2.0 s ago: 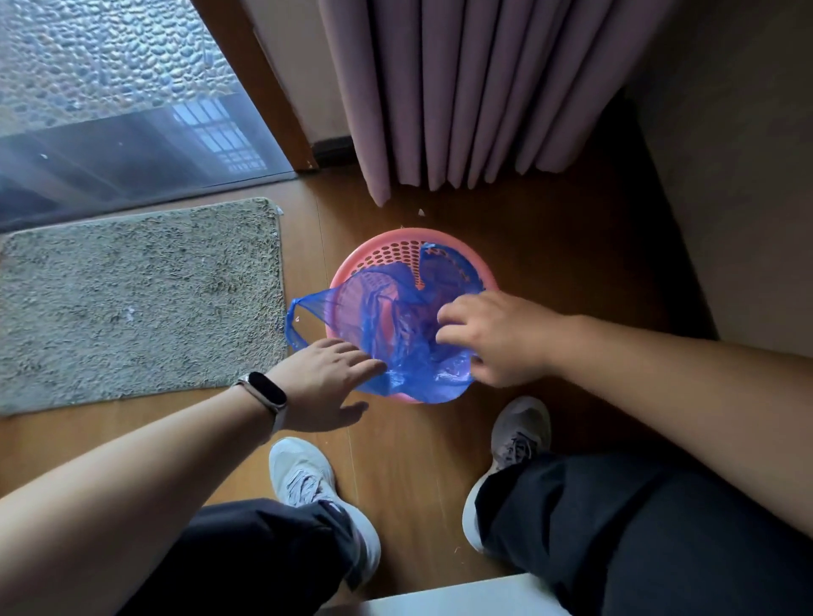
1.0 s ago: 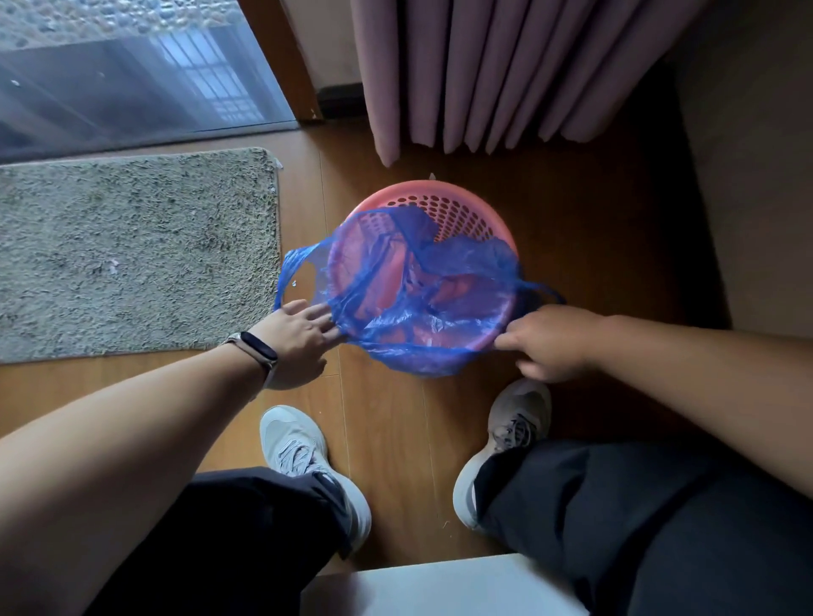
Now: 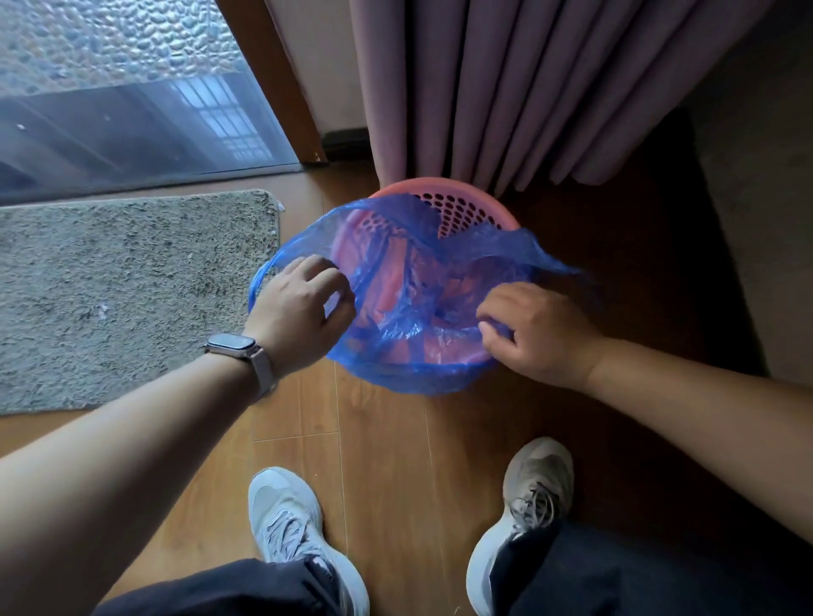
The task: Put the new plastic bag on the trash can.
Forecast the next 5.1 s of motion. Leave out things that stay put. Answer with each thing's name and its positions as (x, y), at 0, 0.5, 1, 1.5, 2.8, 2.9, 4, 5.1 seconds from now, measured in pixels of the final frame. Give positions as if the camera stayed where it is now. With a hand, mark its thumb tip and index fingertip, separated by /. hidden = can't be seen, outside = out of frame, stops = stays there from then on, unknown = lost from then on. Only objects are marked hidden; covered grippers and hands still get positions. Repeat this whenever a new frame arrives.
blue plastic bag: (413, 295) (421, 288) (428, 289) (426, 285) (436, 307) (443, 309) (423, 327) (440, 350)
pink mesh trash can: (429, 274) (425, 276) (431, 277) (430, 275) (435, 293) (440, 294) (436, 323) (449, 341)
left hand: (347, 291)/(343, 295) (378, 237)/(370, 195) (369, 215)/(363, 212) (382, 202)/(366, 181) (365, 244)/(358, 220) (359, 263)/(354, 230) (355, 264)/(347, 248) (330, 282)/(334, 278)
right hand: (485, 323)/(490, 322) (461, 249)/(459, 207) (479, 210)/(502, 213) (475, 220)/(498, 199) (415, 202)/(447, 196) (430, 205)/(461, 203) (387, 235)/(427, 229) (391, 262)/(402, 248)

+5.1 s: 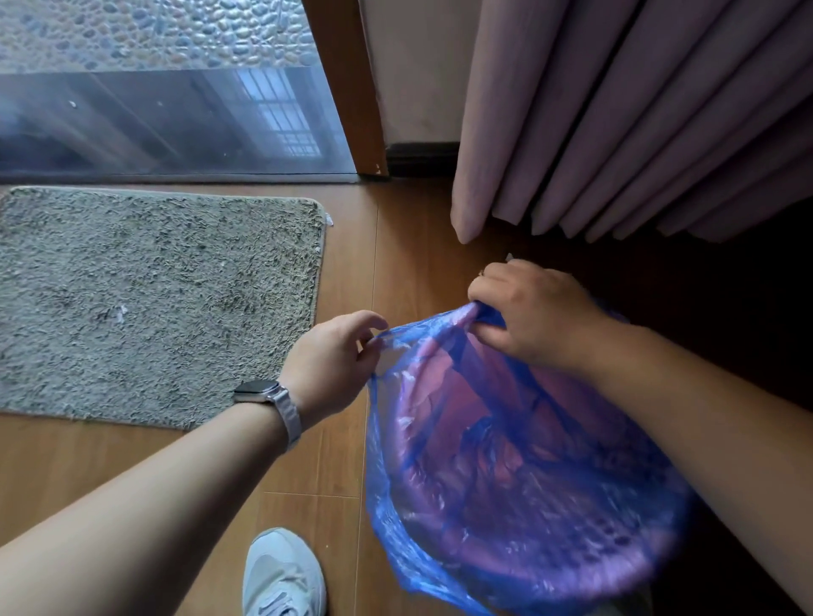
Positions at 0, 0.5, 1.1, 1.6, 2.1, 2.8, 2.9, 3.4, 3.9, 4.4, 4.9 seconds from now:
blue plastic bag: (521, 457) (524, 430) (518, 419) (511, 428) (522, 436) (523, 471) (527, 469) (551, 396) (562, 390) (548, 364) (552, 364)
pink mesh trash can: (536, 451) (528, 430) (520, 408) (516, 418) (524, 427) (526, 459) (526, 453) (545, 383) (556, 368) stops
left hand: (383, 338)/(387, 331) (453, 331)/(457, 299) (407, 339)/(400, 319) (415, 332)/(418, 322) (428, 328)/(426, 327) (405, 400)/(397, 392) (410, 393)/(402, 389) (436, 346)/(427, 325) (479, 426)/(467, 381) (464, 446)/(459, 440) (462, 482)/(463, 390)
right hand: (467, 326)/(482, 309) (527, 304)/(583, 312) (563, 296)/(609, 320) (494, 285)/(509, 275) (504, 293)/(545, 298) (594, 371)/(610, 345) (598, 360)/(621, 363) (640, 320)/(658, 328) (593, 502)/(590, 441) (576, 491)/(587, 482) (579, 525)/(588, 456)

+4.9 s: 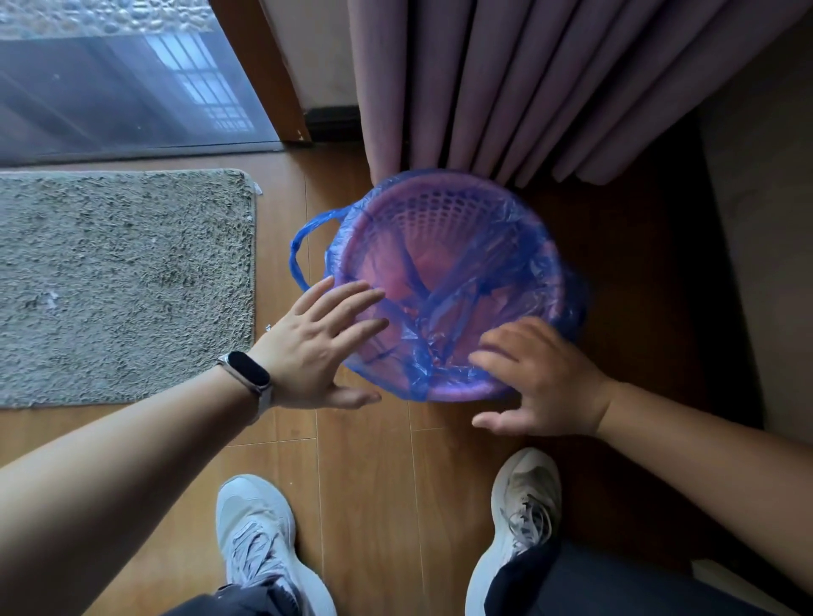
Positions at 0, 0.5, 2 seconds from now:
left hand: (381, 387)/(380, 317) (354, 282)/(345, 246) (407, 370)/(390, 358)
right hand: (473, 405)/(481, 356) (523, 314)/(547, 280) (461, 385)/(483, 374)

